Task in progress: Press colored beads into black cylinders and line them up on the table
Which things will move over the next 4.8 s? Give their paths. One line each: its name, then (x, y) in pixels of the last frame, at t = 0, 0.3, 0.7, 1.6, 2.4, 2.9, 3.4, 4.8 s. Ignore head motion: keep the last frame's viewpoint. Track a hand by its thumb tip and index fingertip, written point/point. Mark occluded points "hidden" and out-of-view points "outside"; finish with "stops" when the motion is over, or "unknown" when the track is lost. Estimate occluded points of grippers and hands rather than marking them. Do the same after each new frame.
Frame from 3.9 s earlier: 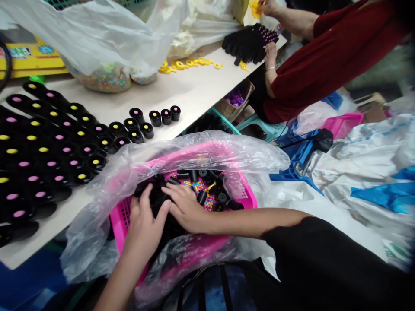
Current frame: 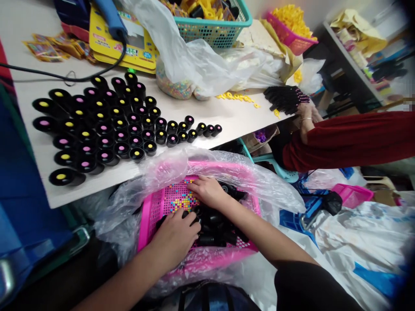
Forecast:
pile of black cylinders: (211, 221) (211, 221) (212, 221) (213, 221) (211, 216) (216, 227) (216, 232) (231, 201)
handful of colored beads: hidden hidden hidden (179, 206) (179, 206) (179, 206) (194, 209) (253, 10)
left hand: (196, 234)/(196, 234) (198, 236)/(195, 236) (199, 238)/(196, 235) (199, 238)/(196, 233) (197, 234)/(197, 230) (201, 250)/(204, 250) (200, 260)/(203, 261) unknown
right hand: (192, 192)/(191, 190) (191, 189)/(194, 191) (191, 189)/(191, 189) (189, 186)/(188, 185) (320, 185)/(312, 178) (163, 203)/(159, 196) (191, 235)/(187, 229) (241, 12)/(243, 16)

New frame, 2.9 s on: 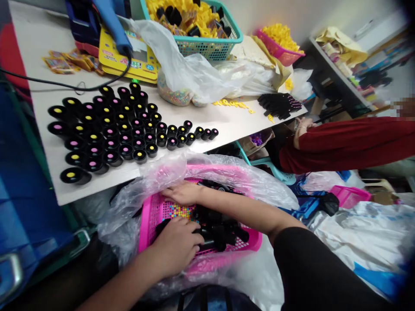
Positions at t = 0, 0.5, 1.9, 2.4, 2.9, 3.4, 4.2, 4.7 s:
pile of black cylinders: (214, 223) (214, 226) (227, 197) (224, 213) (217, 212) (210, 213) (206, 212) (206, 210)
handful of colored beads: (180, 211) (193, 208) (244, 29) hidden hidden hidden hidden hidden
left hand: (200, 247)/(203, 247) (199, 256)/(202, 257) unknown
right hand: (164, 202)/(159, 197) (191, 235)/(186, 230) (231, 34)/(233, 37) (230, 14)/(216, 42) (196, 206)/(189, 208) (201, 219)/(195, 216) (221, 192)/(222, 184) (224, 199)/(223, 194)

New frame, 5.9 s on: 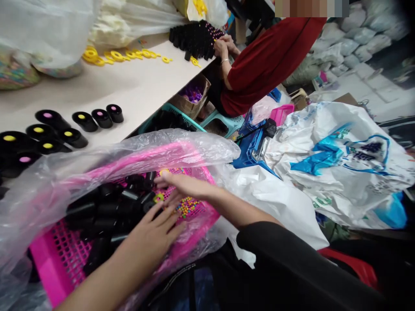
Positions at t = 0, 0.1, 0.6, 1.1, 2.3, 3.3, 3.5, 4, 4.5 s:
pile of black cylinders: (113, 216) (114, 214) (118, 216) (111, 221) (114, 218) (114, 214) (114, 213) (124, 211) (126, 215)
handful of colored beads: (187, 206) (187, 206) (187, 206) (187, 206) (175, 209) hidden hidden hidden (180, 212)
left hand: (179, 236)/(187, 226) (171, 235)/(171, 230) (173, 213)/(170, 202) (165, 211)/(163, 203) (161, 215)/(165, 213) (153, 237)/(148, 245) (155, 234)/(152, 240) (165, 228)/(160, 238) (155, 249)/(162, 247)
right hand: (161, 175)/(153, 184) (177, 172)/(171, 173) (181, 168)/(181, 169) (187, 180)/(187, 182) (173, 197)/(169, 194) (166, 232)/(155, 230) (166, 231)/(160, 231) (178, 227)/(184, 228) (163, 206)/(169, 215)

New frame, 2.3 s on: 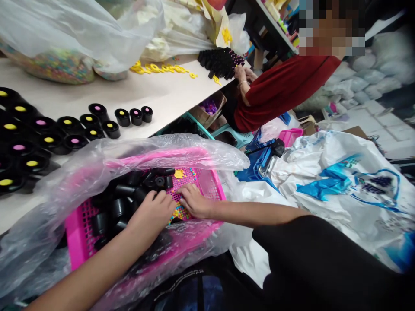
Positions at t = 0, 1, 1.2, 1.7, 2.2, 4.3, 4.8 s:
pile of black cylinders: (130, 206) (129, 201) (129, 201) (139, 200) (145, 203) stops
left hand: (168, 212)/(171, 211) (158, 231)/(152, 239) (161, 229)/(157, 235) (172, 225)/(165, 234) (164, 241)/(169, 241) (124, 222)/(131, 219) unknown
right hand: (180, 198)/(177, 194) (168, 231)/(157, 228) (168, 230)/(162, 229) (180, 228)/(185, 231) (172, 203)/(178, 212) (176, 175)/(177, 179) (197, 210)/(197, 208)

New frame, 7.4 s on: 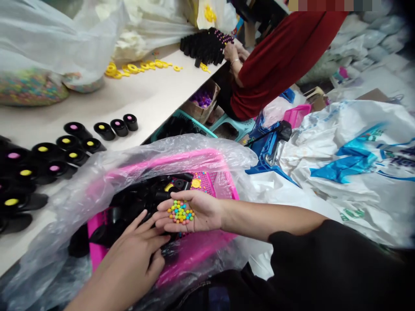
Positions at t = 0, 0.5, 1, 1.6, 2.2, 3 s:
pink plastic basket: (163, 216) (163, 216) (163, 216) (163, 216) (168, 216) (161, 227)
pile of black cylinders: (139, 207) (139, 207) (139, 207) (139, 207) (133, 222) (124, 229)
handful of colored beads: (180, 213) outside hidden hidden hidden hidden
right hand: (169, 196)/(159, 208) outside unknown

